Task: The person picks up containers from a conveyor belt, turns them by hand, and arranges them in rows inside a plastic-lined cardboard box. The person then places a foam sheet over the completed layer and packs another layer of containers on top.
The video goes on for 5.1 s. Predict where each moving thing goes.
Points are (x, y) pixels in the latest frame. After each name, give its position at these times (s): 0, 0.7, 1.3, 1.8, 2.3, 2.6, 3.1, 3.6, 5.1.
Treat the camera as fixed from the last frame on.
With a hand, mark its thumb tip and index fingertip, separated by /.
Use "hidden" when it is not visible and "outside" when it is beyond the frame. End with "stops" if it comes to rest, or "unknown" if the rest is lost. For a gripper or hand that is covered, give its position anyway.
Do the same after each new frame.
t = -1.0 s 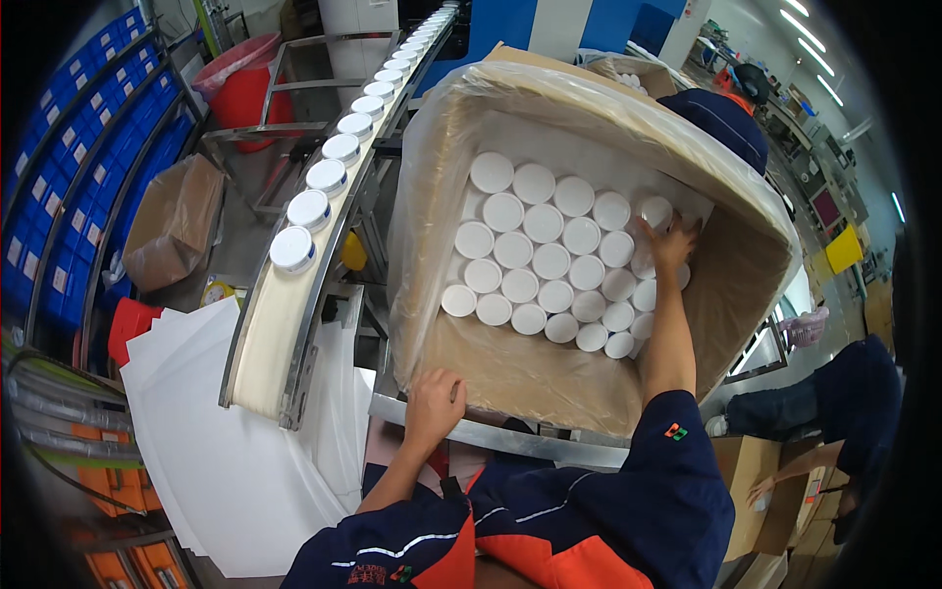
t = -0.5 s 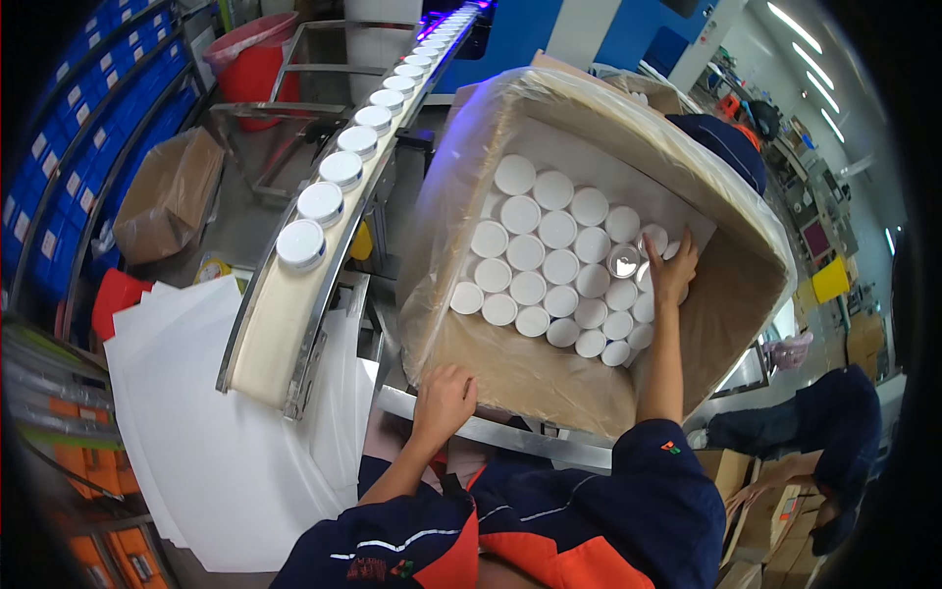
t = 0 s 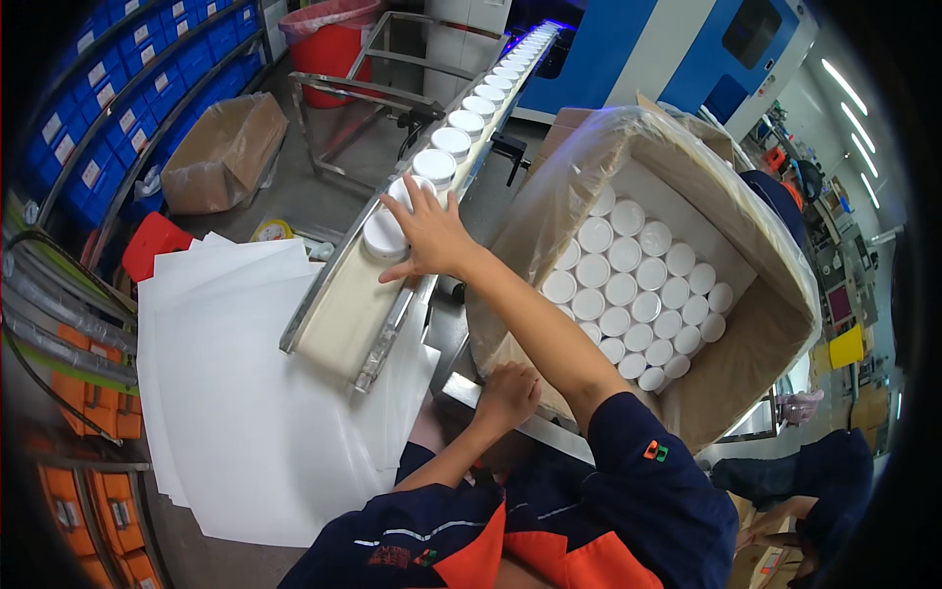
pair of white plastic jars: (397, 216) (438, 238) (592, 276) (725, 276) (725, 271) (730, 275) stops
pair of white plastic jars: (443, 155) (443, 155) (443, 155) (443, 155) (443, 155) (443, 155) (443, 155) (373, 253) (694, 235)
left hand: (537, 384)/(531, 383) (539, 390)/(536, 374) (523, 385)/(520, 381) (518, 384)/(513, 382) (518, 384)/(514, 381) (520, 384)/(517, 380) (527, 386)/(525, 379) (538, 386)/(533, 383) (528, 385)/(523, 383)
right hand: (387, 280)/(385, 195) (455, 250)/(415, 225) (653, 289)/(575, 261) (704, 282)/(737, 268) (697, 275)/(738, 261) (710, 267)/(742, 270) (385, 296)/(384, 228) (375, 304)/(365, 241) (515, 282)/(526, 260)

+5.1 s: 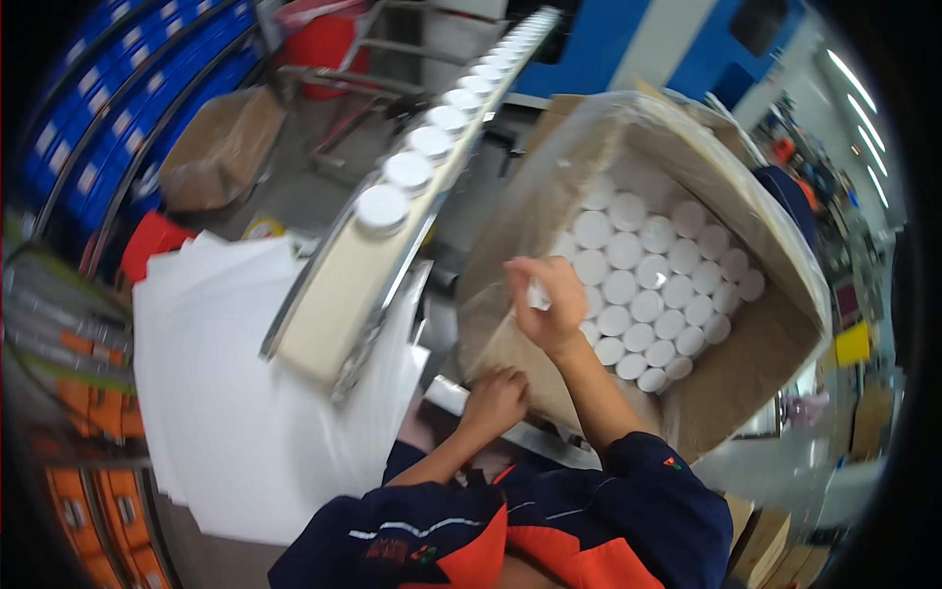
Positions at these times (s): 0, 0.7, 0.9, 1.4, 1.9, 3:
pair of white plastic jars: (395, 190) (372, 231) (366, 243) (663, 203) (644, 178) (655, 204)
left hand: (523, 387)/(519, 385) (539, 387)/(533, 389) (539, 390)/(534, 390) (530, 392)/(528, 387) (526, 391)/(519, 390) (350, 544)/(319, 489)
right hand: (507, 283)/(519, 261) (378, 273)/(375, 213) (377, 297)/(371, 230) (625, 203)/(676, 196) (604, 179)/(661, 172) (564, 273)/(563, 256)

